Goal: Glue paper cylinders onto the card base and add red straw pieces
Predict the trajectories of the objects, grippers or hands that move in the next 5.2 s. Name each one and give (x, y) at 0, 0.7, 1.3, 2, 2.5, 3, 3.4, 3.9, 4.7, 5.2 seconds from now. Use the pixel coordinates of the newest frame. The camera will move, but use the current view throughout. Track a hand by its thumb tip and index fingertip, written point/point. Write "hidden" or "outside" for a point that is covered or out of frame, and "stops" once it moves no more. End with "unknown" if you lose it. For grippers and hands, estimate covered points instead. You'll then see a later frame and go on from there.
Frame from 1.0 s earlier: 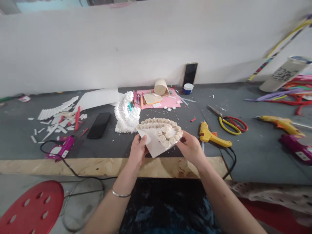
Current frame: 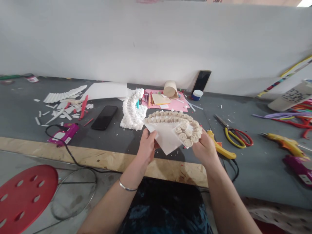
curved foam staircase with beige paper rolls: (176, 121) (175, 134) (178, 138) (176, 135) (171, 121) (168, 114) (170, 117) (172, 118) (172, 126) (173, 128)
white card base: (167, 136) (163, 143) (172, 137) stops
short red straw piece: (172, 134) (171, 135) (171, 135) (171, 135) (171, 135) (171, 135) (171, 135) (173, 129) (195, 134) (195, 134)
short red straw piece: hidden hidden (192, 135) (189, 134) (185, 127) (180, 131) (184, 130) (185, 131) (186, 133) (186, 133)
left hand: (159, 130)/(155, 129) (154, 140)/(152, 141) (170, 136)/(179, 124) (167, 132)/(175, 123) (171, 128)/(173, 112) (171, 123)/(169, 114) (171, 126)/(169, 116) (172, 126)/(172, 114) (170, 132)/(172, 117) (168, 134)/(171, 117)

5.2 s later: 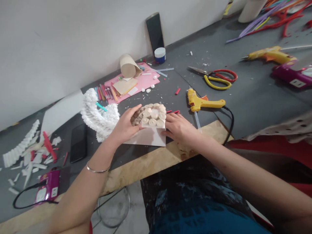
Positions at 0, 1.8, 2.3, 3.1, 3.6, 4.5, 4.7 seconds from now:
curved foam staircase with beige paper rolls: (149, 116) (34, 158) (86, 142) (102, 133) (110, 123) stops
white card base: (146, 136) (143, 134) (147, 121) (157, 110) stops
yellow hot glue gun with black cord: (201, 103) (201, 103) (201, 103) (201, 103) (208, 75) (170, 116) (170, 114)
left hand: (147, 125)/(141, 105) (35, 157)/(56, 140) (103, 141)/(109, 134) (118, 133)/(121, 127) (127, 123)/(128, 120) stops
right hand: (163, 130)/(160, 128) (163, 144)/(153, 138) (165, 123)/(158, 123) (211, 104)/(206, 101) (203, 93)/(202, 95) (165, 124)/(174, 126) (165, 123)/(175, 127)

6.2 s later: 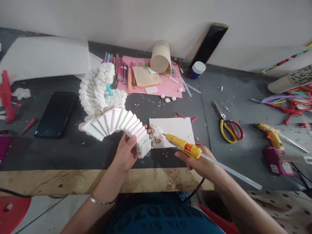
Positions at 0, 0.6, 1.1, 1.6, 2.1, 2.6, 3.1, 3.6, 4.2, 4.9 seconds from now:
curved foam staircase with beige paper rolls: (117, 120) (117, 120) (118, 120) (118, 120) (118, 120) (118, 119) (118, 120) (113, 111) (186, 97) (190, 110)
yellow hot glue gun with black cord: (186, 147) (185, 145) (183, 144) (185, 146) (185, 146) (186, 150) (199, 149) (216, 145) (220, 149) (221, 148)
left hand: (136, 134)/(138, 125) (136, 134)/(139, 125) (136, 134)/(138, 125) (137, 134)/(139, 126) (137, 134)/(140, 127) (137, 134)/(139, 127) (135, 132)/(139, 124) (141, 129)/(137, 116) (187, 117)/(175, 97) (185, 127)/(177, 106)
right hand: (175, 152)/(188, 163) (175, 153)/(183, 161) (174, 151)/(183, 159) (176, 154)/(180, 155) (175, 152)/(184, 157) (178, 156)/(187, 162) (184, 155)/(189, 162) (202, 150)/(209, 151) (218, 158)/(221, 152) (218, 156)/(222, 149)

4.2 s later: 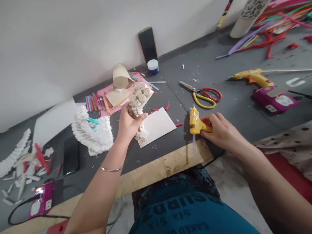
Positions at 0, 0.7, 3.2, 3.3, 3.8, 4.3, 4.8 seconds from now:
curved foam staircase with beige paper rolls: (139, 101) (156, 105) (151, 122) (154, 122) stops
yellow hot glue gun with black cord: (198, 123) (199, 121) (196, 131) stops
left hand: (148, 114)/(134, 104) (158, 121)/(144, 107) (141, 132)/(126, 117) (141, 148)/(126, 132) (151, 151)/(135, 133) (149, 149)/(137, 134) (149, 149)/(137, 134)
right hand: (202, 131)/(203, 124) (202, 129)/(204, 121) (161, 121)/(146, 118) (161, 124)/(145, 118) (162, 122)/(148, 118) stops

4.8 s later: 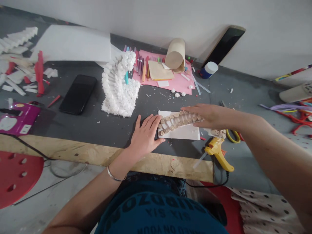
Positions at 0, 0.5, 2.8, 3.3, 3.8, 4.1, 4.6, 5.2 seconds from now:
curved foam staircase with beige paper rolls: (189, 118) (190, 118) (189, 118) (190, 117) (226, 104) stops
left hand: (163, 138)/(163, 117) (165, 140)/(169, 125) (166, 139)/(167, 125) (165, 138)/(167, 124) (163, 134)/(165, 122) stops

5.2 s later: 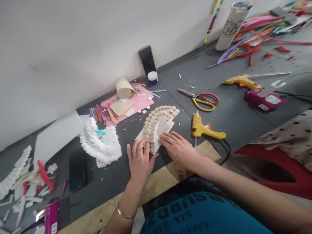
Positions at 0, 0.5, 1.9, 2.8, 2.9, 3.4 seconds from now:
left hand: (157, 153)/(148, 141) (158, 151)/(149, 140) (152, 150)/(146, 141) (146, 153)/(140, 144) stops
right hand: (167, 148)/(159, 141) (166, 148)/(158, 141) (164, 151)/(154, 143) (160, 153)/(150, 147) stops

